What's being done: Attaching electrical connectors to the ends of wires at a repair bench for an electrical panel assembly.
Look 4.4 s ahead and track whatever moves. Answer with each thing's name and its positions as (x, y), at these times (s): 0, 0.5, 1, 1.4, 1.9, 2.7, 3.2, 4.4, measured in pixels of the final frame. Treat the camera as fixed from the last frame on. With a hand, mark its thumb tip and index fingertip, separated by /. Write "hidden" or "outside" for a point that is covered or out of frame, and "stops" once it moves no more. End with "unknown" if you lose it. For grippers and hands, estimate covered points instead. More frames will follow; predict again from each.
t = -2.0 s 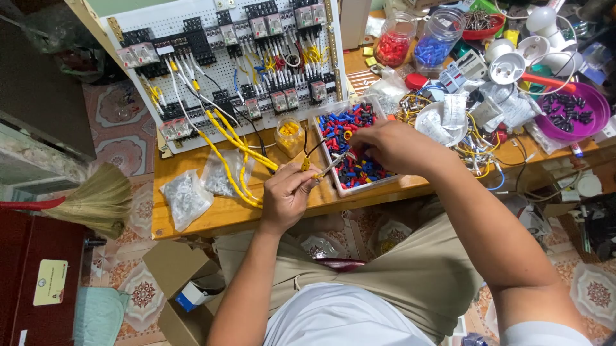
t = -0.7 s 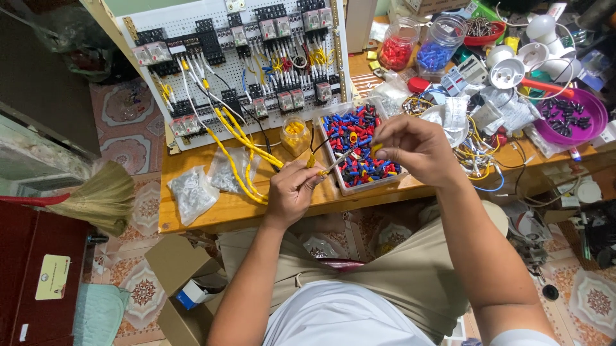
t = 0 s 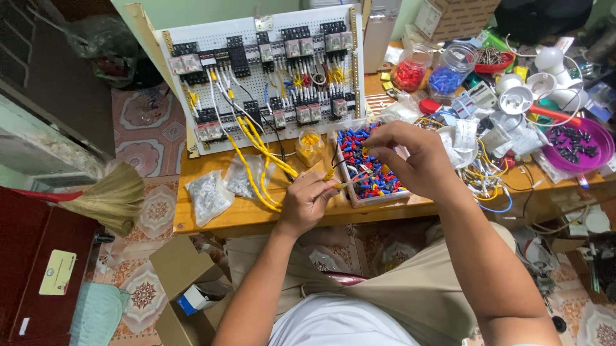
right hand: (372, 147)/(365, 145) (366, 150)/(361, 145) (370, 150)/(362, 148) (379, 152)/(368, 150) (357, 159)/(351, 156) (338, 164)/(333, 167) (337, 172)/(334, 167) (345, 159)/(339, 154)

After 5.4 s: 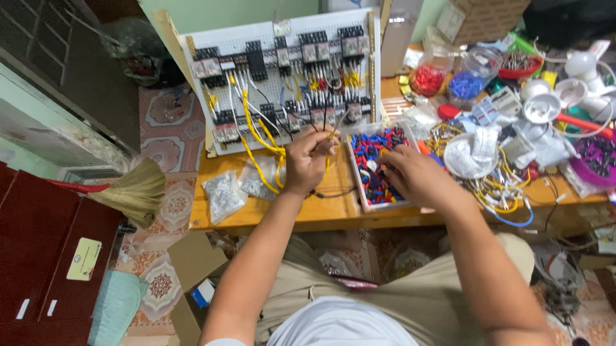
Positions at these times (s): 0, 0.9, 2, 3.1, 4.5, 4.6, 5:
bunch of yellow-wrapped black and white wires: (281, 154) (283, 134) (300, 135) (300, 137) (292, 136) stops
small yellow connector sleeve: hidden hidden (421, 101) (381, 137) hidden hidden hidden
left hand: (333, 136)/(336, 145) (349, 123)/(351, 128) (363, 139)/(363, 146) (364, 136)/(363, 145) (347, 120)/(351, 128) (347, 119)/(351, 127) (353, 127)/(356, 134)
right hand: (387, 175)/(383, 166) (406, 114)/(405, 102) (427, 100)/(427, 92) (397, 139)/(387, 129) (393, 188)/(390, 186) (391, 188)/(388, 184) (395, 166)/(397, 166)

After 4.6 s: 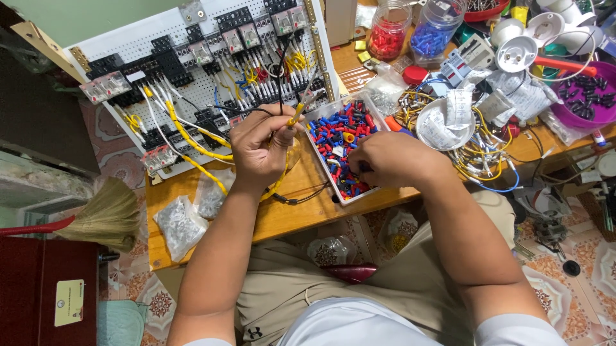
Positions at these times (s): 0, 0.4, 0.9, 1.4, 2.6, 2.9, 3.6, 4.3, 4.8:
bunch of yellow-wrapped black and white wires: (229, 159) (231, 156) (249, 154) (247, 155) (235, 159) stops
small yellow connector sleeve: hidden hidden (396, 92) (387, 100) (298, 119) (301, 120) (302, 120) stops
left hand: (292, 124)/(301, 130) (302, 131)/(309, 135) (332, 154)/(328, 157) (330, 155)/(327, 160) (308, 137)/(312, 135) (309, 136)/(313, 137) (307, 138)/(311, 138) (316, 138)/(318, 132) (313, 134)/(317, 130)
right hand: (365, 179)/(361, 174) (363, 158)/(366, 158) (391, 99)/(394, 86) (389, 107)/(384, 95) (363, 173)/(366, 169) (362, 179)/(359, 172) (357, 178)/(356, 174) (404, 134)/(405, 120) (407, 140)/(404, 137)

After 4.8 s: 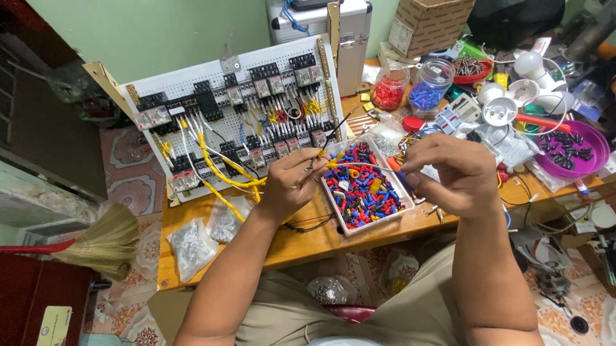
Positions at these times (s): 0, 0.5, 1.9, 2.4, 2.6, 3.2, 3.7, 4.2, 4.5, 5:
small yellow connector sleeve: (321, 153) (316, 148) (317, 150) (323, 154) (324, 155) (324, 155) (326, 159) (334, 170) stops
small yellow connector sleeve: (399, 162) (398, 157) (337, 161) (344, 169) (345, 169) (344, 168) (345, 173) (349, 187) stops
small yellow connector sleeve: hidden hidden hidden hidden hidden hidden (380, 179) (392, 158) stops
left hand: (327, 166)/(331, 163) (322, 162)/(326, 158) (323, 163)/(329, 164) (330, 168)/(333, 162) (332, 168)/(335, 164) (330, 168)/(336, 164) (332, 172)/(336, 169) (339, 183)/(342, 179) stops
right hand: (410, 174)/(407, 171) (397, 159)/(396, 155) (368, 198)/(372, 195) (367, 214)/(366, 209) (366, 213)/(364, 209) (366, 214)/(366, 210) (386, 179)/(382, 165) (397, 163)/(395, 156) (395, 165)/(391, 158) (391, 159)/(389, 156)

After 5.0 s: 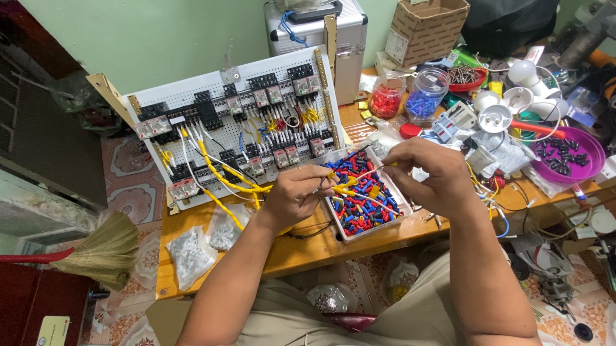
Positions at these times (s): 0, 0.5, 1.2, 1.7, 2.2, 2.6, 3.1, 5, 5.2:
bunch of yellow-wrapped black and white wires: (265, 189) (265, 189) (264, 190) (264, 190) (260, 191) (261, 191) (241, 239) (269, 236) (273, 227)
small yellow connector sleeve: (331, 174) (332, 175) hidden hidden (323, 166) (327, 175) (290, 175) hidden (297, 241)
small yellow connector sleeve: (393, 163) (394, 165) (373, 176) (360, 183) (348, 181) (350, 186) (348, 282) hidden hidden
left hand: (338, 191)/(336, 188) (337, 190)/(334, 187) (337, 191)/(333, 191) (336, 191)/(335, 189) (329, 180)/(334, 176) (333, 191)/(336, 189) (299, 201)/(309, 191) (306, 276)/(310, 264) (292, 269)/(298, 256)
right hand: (387, 166)/(385, 164) (384, 169)/(385, 164) (378, 176)/(377, 171) (358, 182)/(356, 177) (409, 250)/(358, 179) (358, 189)/(359, 186) (361, 292)/(362, 279) (475, 173)/(491, 177) (493, 238)/(498, 251)

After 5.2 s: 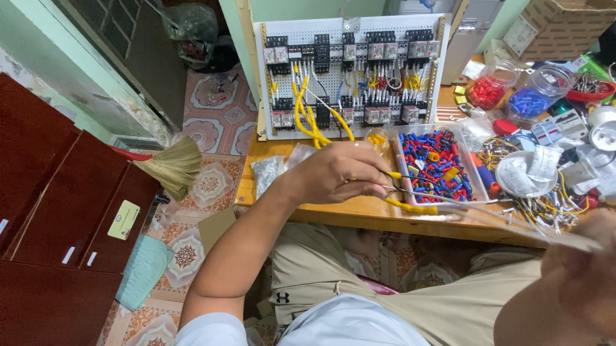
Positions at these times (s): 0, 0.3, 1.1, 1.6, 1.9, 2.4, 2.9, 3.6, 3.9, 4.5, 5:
bunch of yellow-wrapped black and white wires: (356, 168) (351, 168) (350, 159) (339, 161) (343, 164) (338, 165) (350, 165) (351, 151) (351, 149) (346, 147) (338, 143)
small yellow connector sleeve: (395, 175) (393, 159) (390, 115) (369, 123) hidden hidden hidden hidden hidden hidden hidden
left hand: (384, 196)/(389, 189) (367, 170)/(369, 163) (394, 143)/(404, 137) (368, 128)/(370, 156) (380, 142)/(366, 181) (393, 184)/(367, 192) (374, 174)/(380, 173) (328, 130)/(336, 127) (339, 141)/(338, 125) (405, 176)/(419, 165) (394, 148)/(395, 150)
right hand: (570, 246)/(573, 257) (582, 288)/(589, 290) (461, 194)/(458, 194) (444, 131)/(438, 135) (429, 131)/(410, 120) (397, 195)/(391, 182) (432, 193)/(414, 196) (447, 204)/(431, 200) (445, 205)/(426, 200) (443, 165)/(442, 189) (440, 140)/(434, 117)

